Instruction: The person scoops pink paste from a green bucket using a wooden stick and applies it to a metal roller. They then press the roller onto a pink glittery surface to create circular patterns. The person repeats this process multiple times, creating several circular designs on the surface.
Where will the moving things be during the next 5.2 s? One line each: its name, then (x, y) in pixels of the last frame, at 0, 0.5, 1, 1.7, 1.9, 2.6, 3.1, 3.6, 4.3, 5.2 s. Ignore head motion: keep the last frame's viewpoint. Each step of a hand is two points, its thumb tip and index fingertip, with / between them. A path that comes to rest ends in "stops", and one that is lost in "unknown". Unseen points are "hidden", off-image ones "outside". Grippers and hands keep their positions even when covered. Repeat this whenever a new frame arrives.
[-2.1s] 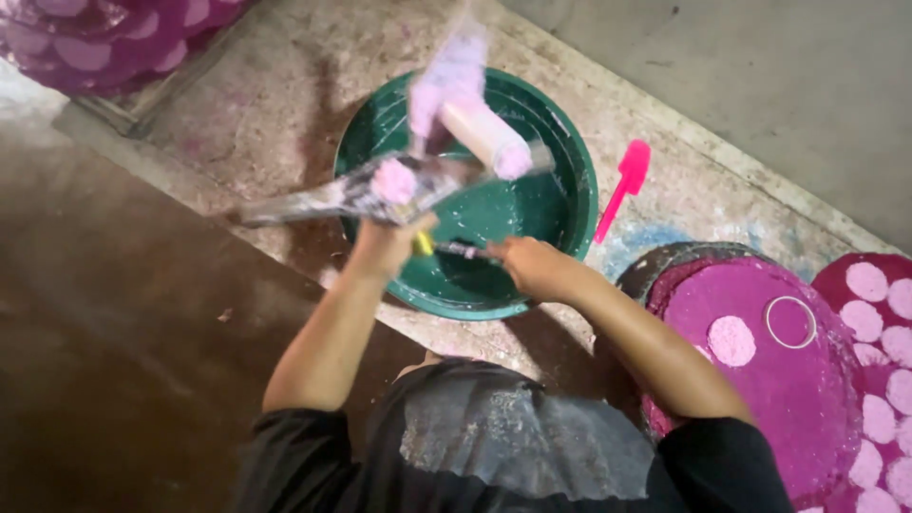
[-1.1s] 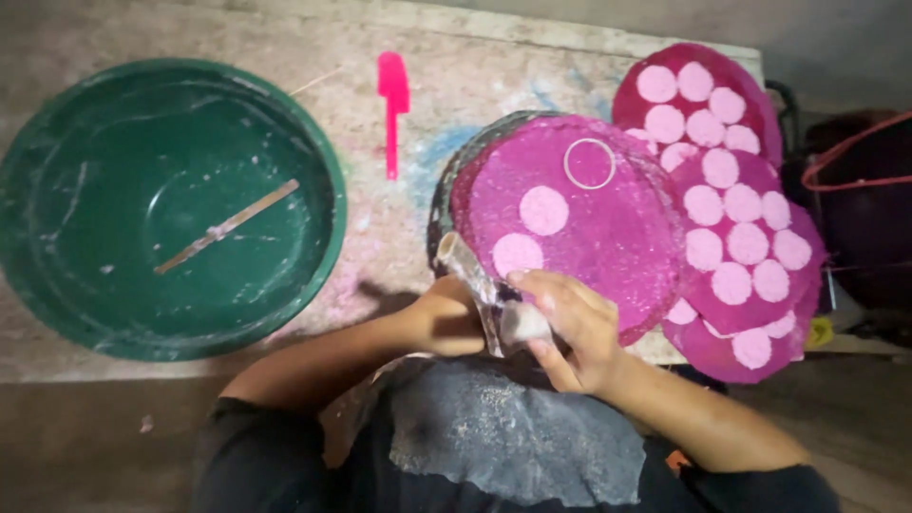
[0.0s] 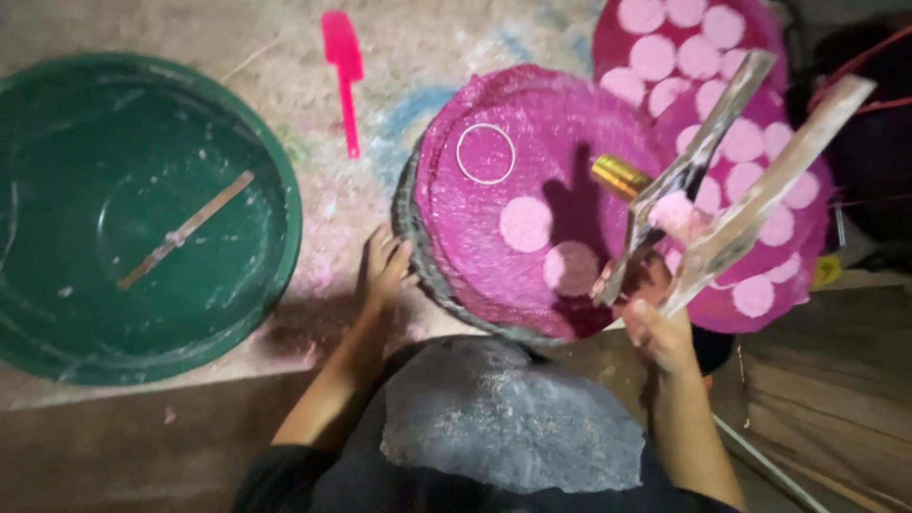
wooden dough press with brass cylinder: (684, 221) (639, 227) (582, 222) (502, 169) (511, 177) (501, 172) (520, 162) (606, 146) (658, 162) (549, 128)
thin white ring mold: (486, 152) (473, 167) (479, 195) (475, 199) (475, 199) (475, 199) (475, 199) (485, 194) (517, 148) (516, 152)
left hand: (408, 248)/(386, 226) (468, 212)/(470, 190) (484, 177)/(482, 131) (370, 91)/(397, 88) (385, 106)/(412, 106) (395, 78)/(412, 87) (411, 68)/(429, 76) (485, 219)/(484, 136) (546, 166)/(545, 89) (446, 43)/(470, 71)
right hand: (636, 306)/(631, 247) (604, 315)/(599, 260) (631, 293)/(566, 274) (560, 190)/(567, 240) (561, 194)/(568, 253) (547, 193)/(560, 249) (557, 185)/(572, 231) (669, 214)/(601, 206) (716, 213)/(650, 195) (591, 132)/(605, 170)

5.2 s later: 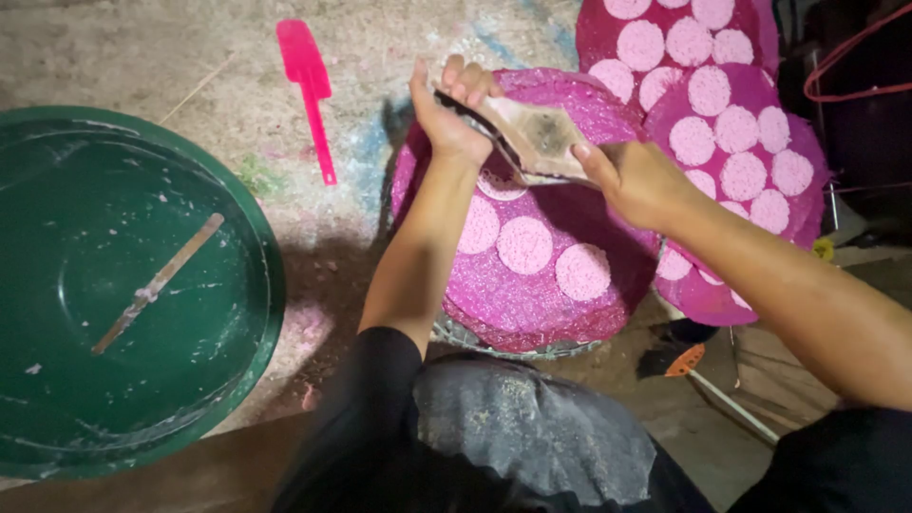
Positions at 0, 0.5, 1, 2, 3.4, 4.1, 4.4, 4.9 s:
wooden dough press with brass cylinder: (534, 143) (511, 144) (533, 119) (688, 145) outside (68, 353) (35, 385) (100, 359)
flat wooden stick: (157, 284) (157, 284) (157, 284) (157, 284) (157, 284) (158, 273) (159, 268) (1, 297)
thin white ring mold: (502, 172) (502, 172) (502, 172) (509, 164) (557, 203) stops
left hand: (418, 59)/(446, 88) (393, 48)/(429, 80) (415, 20)/(451, 47) (521, 196)/(482, 102) outside (133, 392)/(117, 368) (107, 416)/(87, 388) (140, 413)/(124, 385)
right hand: (579, 147)/(595, 180) (557, 150)/(567, 187) (578, 127)/(588, 161) (696, 206)/(646, 217) outside/(320, 497) (176, 270)/(157, 234) (206, 249)/(198, 244) (121, 250)/(43, 245)

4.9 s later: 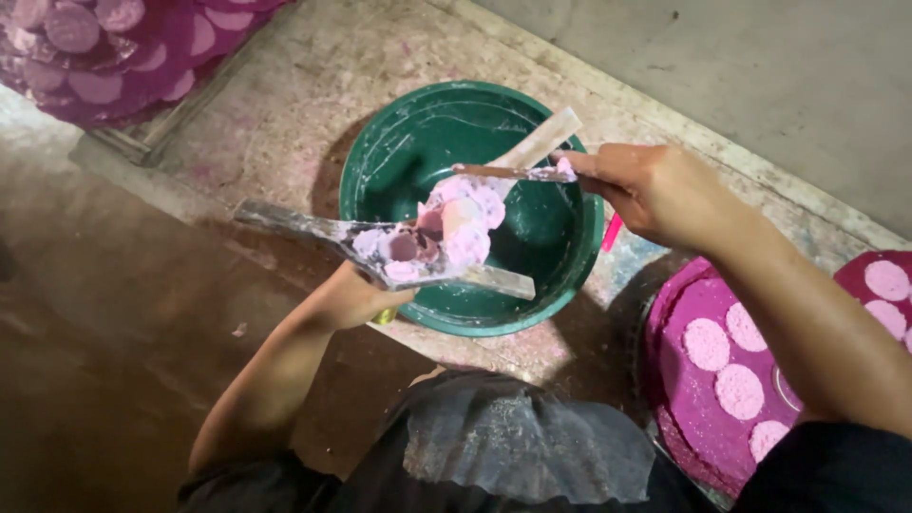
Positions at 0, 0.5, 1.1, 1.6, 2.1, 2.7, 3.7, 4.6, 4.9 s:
wooden dough press with brass cylinder: (428, 239) (420, 188) (499, 177) (436, 148) (469, 160) (496, 178) (476, 171) (477, 181) (470, 175)
flat wooden stick: (549, 174) (537, 185) (551, 203) (562, 216) (531, 187) (521, 231) (558, 190) (568, 204) (572, 224)
left hand: (413, 290)/(420, 265) (434, 248)/(434, 219) (511, 240)/(512, 213) (444, 166)/(407, 83) (469, 172)/(426, 109) (477, 194)/(469, 136) (504, 212)/(454, 132) (499, 222)/(483, 167) (492, 216)/(486, 161)
right hand: (586, 195)/(562, 164) (566, 212)/(551, 183) (536, 215)/(531, 208) (576, 238)/(560, 221) (547, 218)/(535, 208) (552, 248)/(553, 235) (581, 226)/(576, 198) (587, 231)/(586, 216) (601, 244)/(597, 226)

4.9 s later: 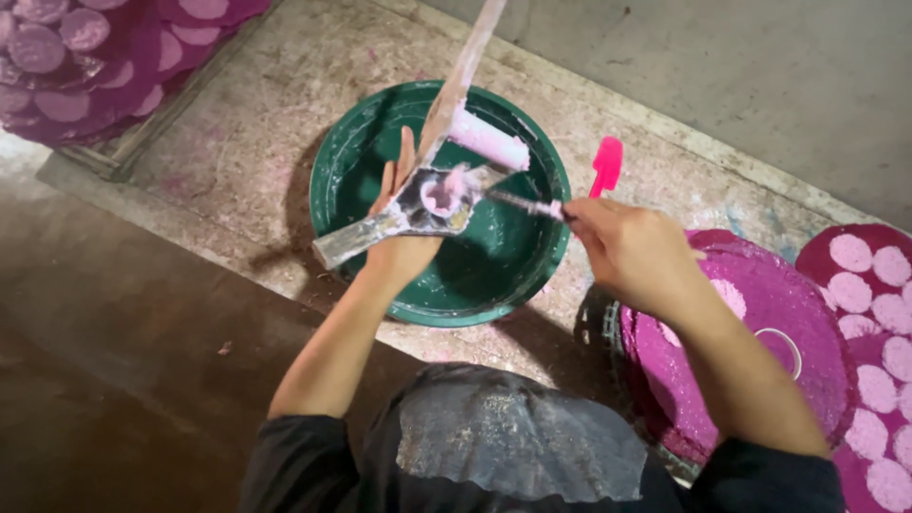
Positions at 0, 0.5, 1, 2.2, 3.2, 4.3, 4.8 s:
wooden dough press with brass cylinder: (439, 171) (433, 196) (439, 207) (441, 209) (415, 191) (523, 266) (462, 302)
flat wooden stick: (539, 208) (580, 182) (562, 225) (499, 245) (488, 247) (396, 215) (396, 215)
left hand: (465, 210)/(453, 155) (432, 252)/(435, 217) (432, 263)/(439, 247) (460, 236)/(447, 189) (436, 214)/(404, 156) (489, 319)/(502, 281) (484, 331)/(501, 306)
right hand: (571, 227)/(565, 210) (618, 221)/(603, 190) (598, 252)/(583, 220) (525, 271)/(509, 244) (511, 273)/(493, 260) (630, 206)/(643, 112) (513, 289)/(508, 223)

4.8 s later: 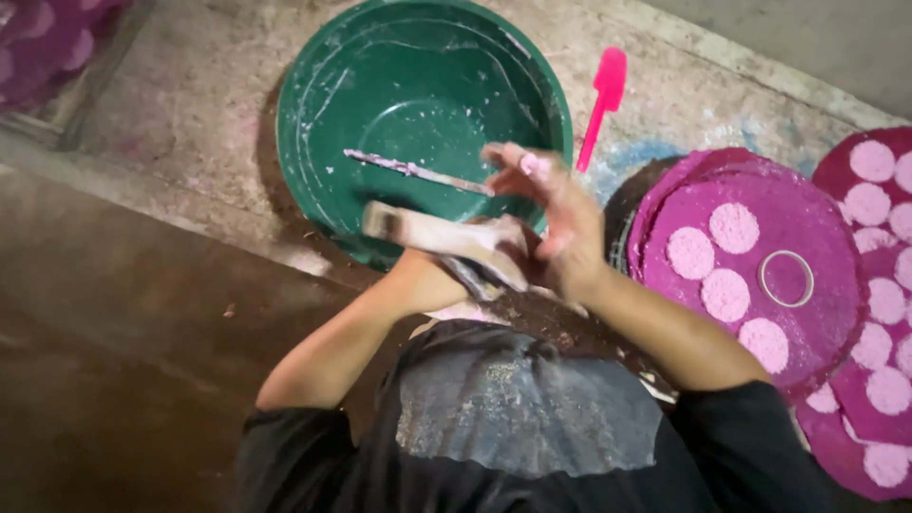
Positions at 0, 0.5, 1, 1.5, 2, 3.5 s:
wooden dough press with brass cylinder: (477, 254) (421, 188) (450, 198) (474, 198) (451, 157) (328, 258)
flat wooden stick: (420, 172) (420, 172) (420, 172) (420, 172) hidden (277, 257)
pink plastic spatula: (601, 105) (601, 105) (601, 105) (601, 105) (601, 105) (615, 71)
green plastic basin: (425, 138) (425, 138) (425, 138) (425, 138) (425, 138) (294, 227)
left hand: (502, 281)/(518, 253) (458, 206)/(450, 178) (463, 236)/(459, 187) (380, 71)/(400, 94) (346, 70)/(362, 70) (317, 374)/(280, 350)
right hand: (536, 238)/(524, 160) (476, 215)/(480, 214) (512, 235)/(486, 224) (541, 196)/(508, 249) (506, 173)/(502, 214) (596, 93)/(620, 75)

